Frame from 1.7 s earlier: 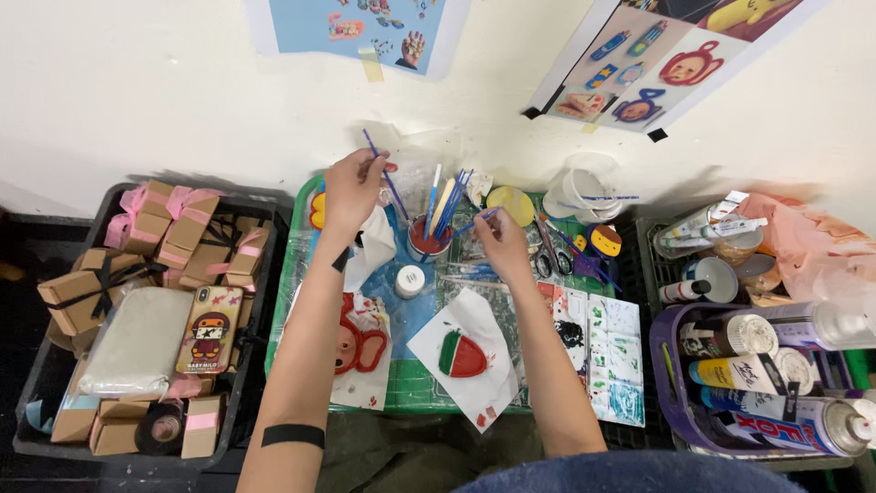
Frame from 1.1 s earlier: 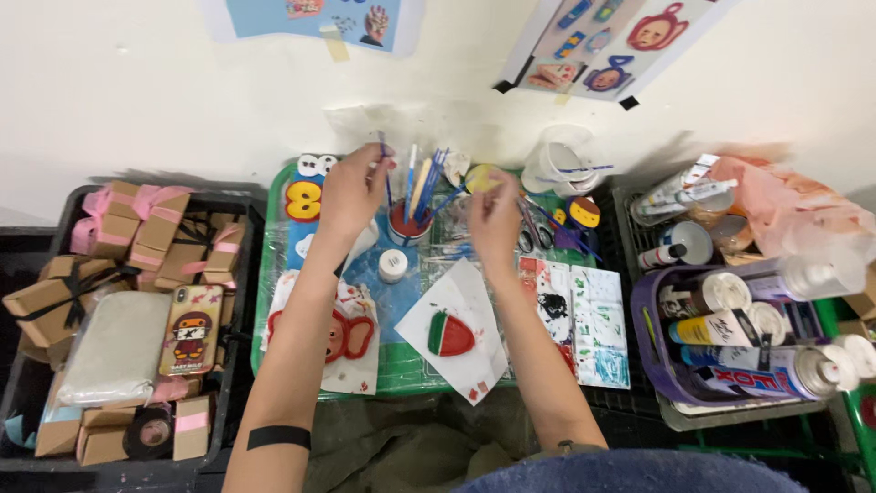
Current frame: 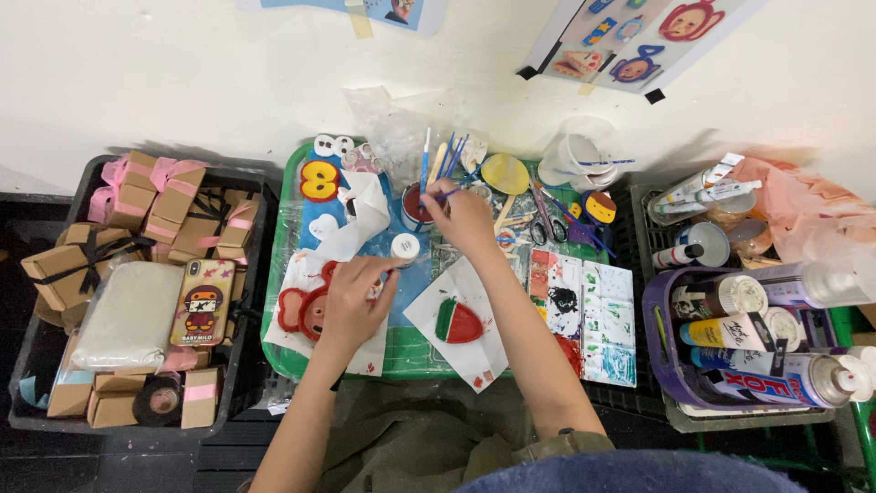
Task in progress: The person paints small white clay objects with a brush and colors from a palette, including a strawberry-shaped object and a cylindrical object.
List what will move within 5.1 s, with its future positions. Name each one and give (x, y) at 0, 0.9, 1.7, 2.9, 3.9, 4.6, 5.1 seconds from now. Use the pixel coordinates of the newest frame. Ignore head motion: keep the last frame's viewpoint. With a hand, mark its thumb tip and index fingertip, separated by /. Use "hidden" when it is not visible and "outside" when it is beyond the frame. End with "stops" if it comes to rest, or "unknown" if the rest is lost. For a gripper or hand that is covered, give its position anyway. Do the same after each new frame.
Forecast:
thin blue paintbrush: hidden hidden (472, 136) (465, 130) (465, 125) (484, 176) (449, 200)
dark blue paintbrush: (445, 194) (445, 161) hidden hidden hidden hidden hidden
left hand: (396, 275)/(398, 263) (398, 272)/(401, 258) (394, 258)/(396, 241) (391, 258)/(393, 239) (388, 258)/(389, 239) (356, 229)/(343, 210) (364, 239)/(354, 229)
right hand: (424, 197)/(431, 197) (455, 140)/(461, 132) (509, 90)/(515, 97) (487, 96)/(488, 93) (495, 90)/(494, 95) (515, 158)/(512, 156) (482, 184)/(470, 178)

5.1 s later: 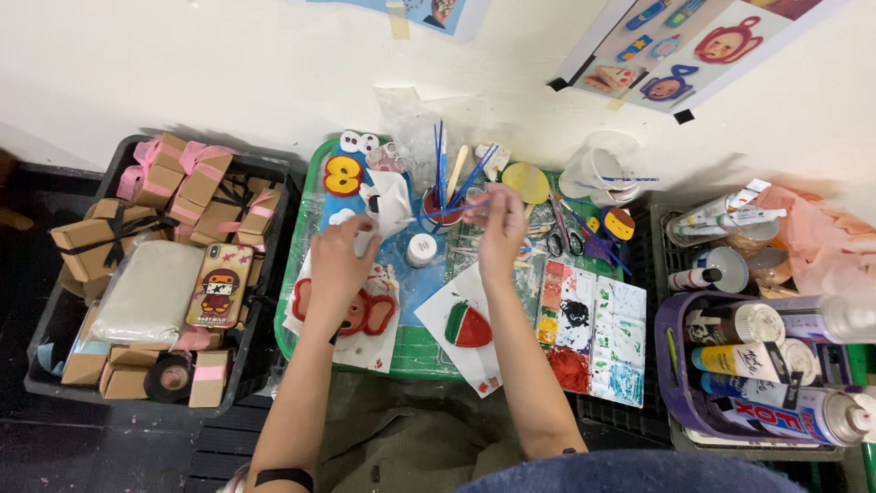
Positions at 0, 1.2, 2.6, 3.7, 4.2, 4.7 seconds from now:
thin blue paintbrush: (465, 207) (465, 230) (471, 233) (482, 213) (460, 236) (465, 235)
white paper tissue: (391, 203) (401, 209) (374, 221) (375, 219) (381, 228) (385, 233)
left hand: (377, 239)/(368, 228) (382, 238)/(373, 233) (381, 234)/(376, 219) (342, 217)/(355, 235) (359, 221)/(368, 224) (389, 250)/(393, 233)
right hand: (500, 193)/(488, 186) (467, 225)/(479, 227) (477, 229)/(481, 231) (472, 210)/(484, 212) (461, 229)/(469, 232) (464, 227)/(471, 234)

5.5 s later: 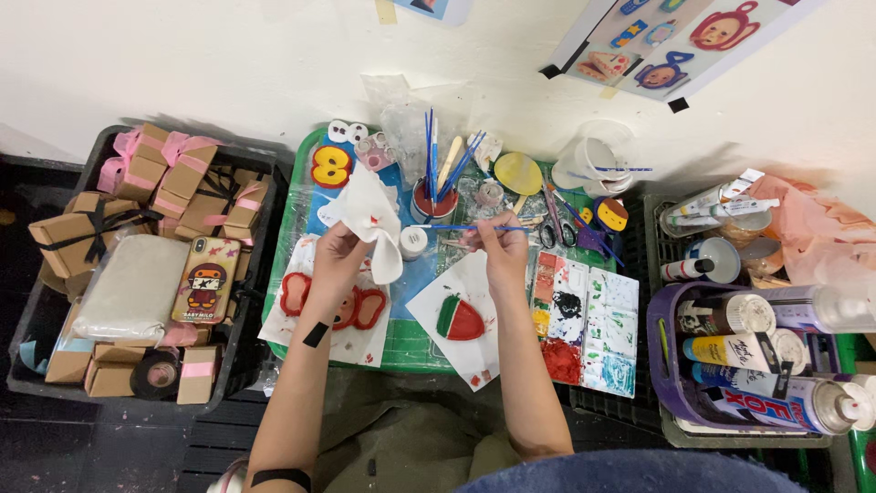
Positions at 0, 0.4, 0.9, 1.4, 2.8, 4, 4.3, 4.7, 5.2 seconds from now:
thin blue paintbrush: (463, 229) (458, 237) (667, 360) (665, 392) (659, 418) (592, 430) (605, 428) (596, 422) (617, 432)
white paper tissue: (372, 219) (387, 228) (386, 206) (407, 208) (424, 227) stops
small white paint jar: (412, 244) (412, 244) (412, 244) (412, 244) (435, 266) (534, 411) (552, 412) (559, 420) (552, 427)
round white jar lid: (413, 238) (413, 238) (413, 238) (413, 238) (439, 264) (559, 414) (577, 419) (583, 423) (581, 435)
left hand: (374, 238)/(377, 221) (387, 240)/(383, 221) (393, 241)/(401, 231) (394, 247)/(404, 236) (445, 273)/(429, 248) (541, 436)/(541, 393) (557, 436)/(565, 395) (568, 441)/(572, 401) (572, 416)/(558, 439)
right hand: (482, 221)/(486, 228) (462, 237)/(473, 236) (686, 359)/(660, 349) (656, 377)/(641, 376) (653, 404)/(640, 397) (550, 426)/(582, 426) (576, 416)/(597, 420) (591, 403)/(588, 406) (591, 428)/(598, 431)

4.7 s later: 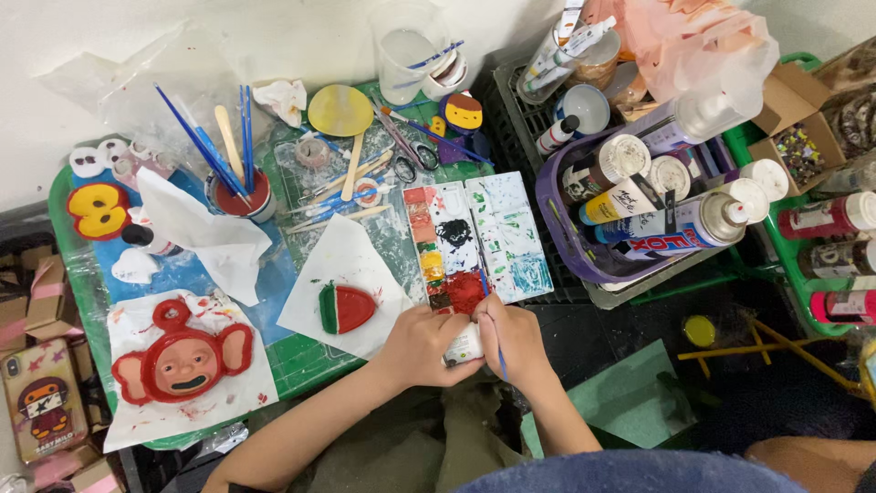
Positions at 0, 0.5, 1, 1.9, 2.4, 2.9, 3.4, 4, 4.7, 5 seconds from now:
thin blue paintbrush: (494, 329) (506, 334) (492, 345) (576, 296) (551, 297) (477, 293) (443, 295) (411, 256) (414, 248) (457, 227)
small white paint jar: (463, 344) (451, 358) (449, 354) (407, 297) (418, 272) (381, 288) (352, 302) (337, 306) (269, 282) (291, 288)
round white jar lid: (483, 336) (479, 352) (467, 338) (529, 278) (507, 282) (437, 280) (396, 289) (379, 251) (382, 245) (376, 249)
left hand: (476, 359)/(464, 321) (466, 337)/(466, 364) (459, 382)/(448, 354) (421, 327)/(404, 288) (404, 278)/(417, 247) (381, 300)/(376, 267) (344, 305)/(336, 295) (323, 302)/(316, 302) (288, 288)/(249, 265) (295, 296)/(272, 271)
right hand: (482, 314)/(482, 317) (480, 344)/(489, 342) (467, 345)/(484, 338) (517, 292)/(556, 293) (501, 296)/(537, 301) (433, 300)/(471, 297) (397, 307)/(438, 300) (380, 268)/(381, 233) (387, 263)/(387, 231) (425, 241)/(430, 218)

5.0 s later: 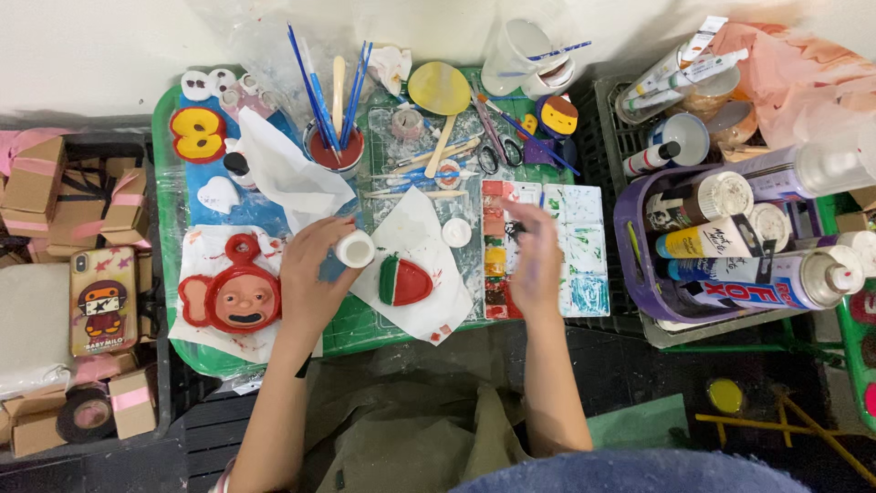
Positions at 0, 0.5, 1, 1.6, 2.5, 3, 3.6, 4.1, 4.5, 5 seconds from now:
thin blue paintbrush: (538, 233) (498, 294) (462, 316) (506, 306) (487, 315) (451, 307) (481, 284) (478, 276) (458, 254) (430, 226)
small white paint jar: (355, 251) (379, 267) (392, 274) (384, 264) (382, 273) (389, 280) (380, 278) (333, 235) (338, 224) (338, 224)
left hand: (362, 259)/(349, 230) (382, 276)/(376, 242) (392, 283)/(393, 250) (379, 273)/(379, 243) (383, 284)/(373, 250) (391, 286)/(384, 262) (382, 284)/(372, 261) (353, 248)/(325, 218) (354, 254)/(317, 213) (324, 278)/(303, 253)
right hand: (502, 238)/(511, 217) (479, 291)/(486, 288) (426, 302)/(439, 298) (483, 298)/(485, 296) (472, 303)/(468, 298) (419, 296)/(430, 291) (462, 281)/(459, 281) (464, 272)/(465, 273) (435, 251)/(434, 257) (408, 237)/(414, 246)

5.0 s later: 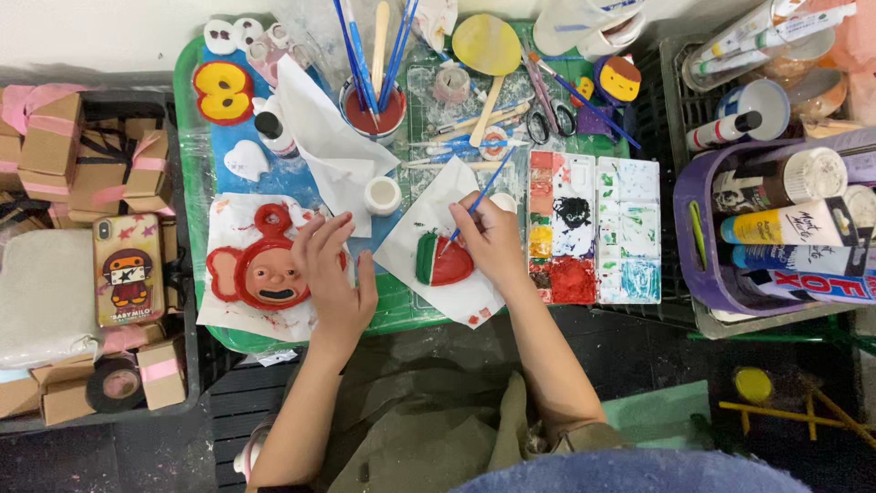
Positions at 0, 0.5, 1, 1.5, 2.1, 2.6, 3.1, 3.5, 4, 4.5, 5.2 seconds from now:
thin blue paintbrush: (478, 200) (484, 201) (478, 205) (479, 205) (476, 206) (476, 204) (479, 201) (495, 256) (494, 276) (487, 278) (485, 280)
left hand: (366, 251)/(347, 225) (358, 247)/(349, 225) (362, 250)/(352, 226) (365, 250)/(354, 227) (367, 250)/(354, 227) (367, 250)/(356, 230) (368, 251)/(357, 231) (378, 253)/(373, 234) (414, 275)/(408, 242) stops
right hand: (454, 210)/(458, 220) (464, 207)/(461, 222) (462, 210)/(456, 225) (462, 210)/(455, 224) (460, 212)/(454, 227) (457, 212)/(452, 225) (460, 209)/(453, 223) (492, 251)/(491, 252) (461, 256)/(465, 260) (453, 257)/(461, 263) (453, 259)/(458, 266)

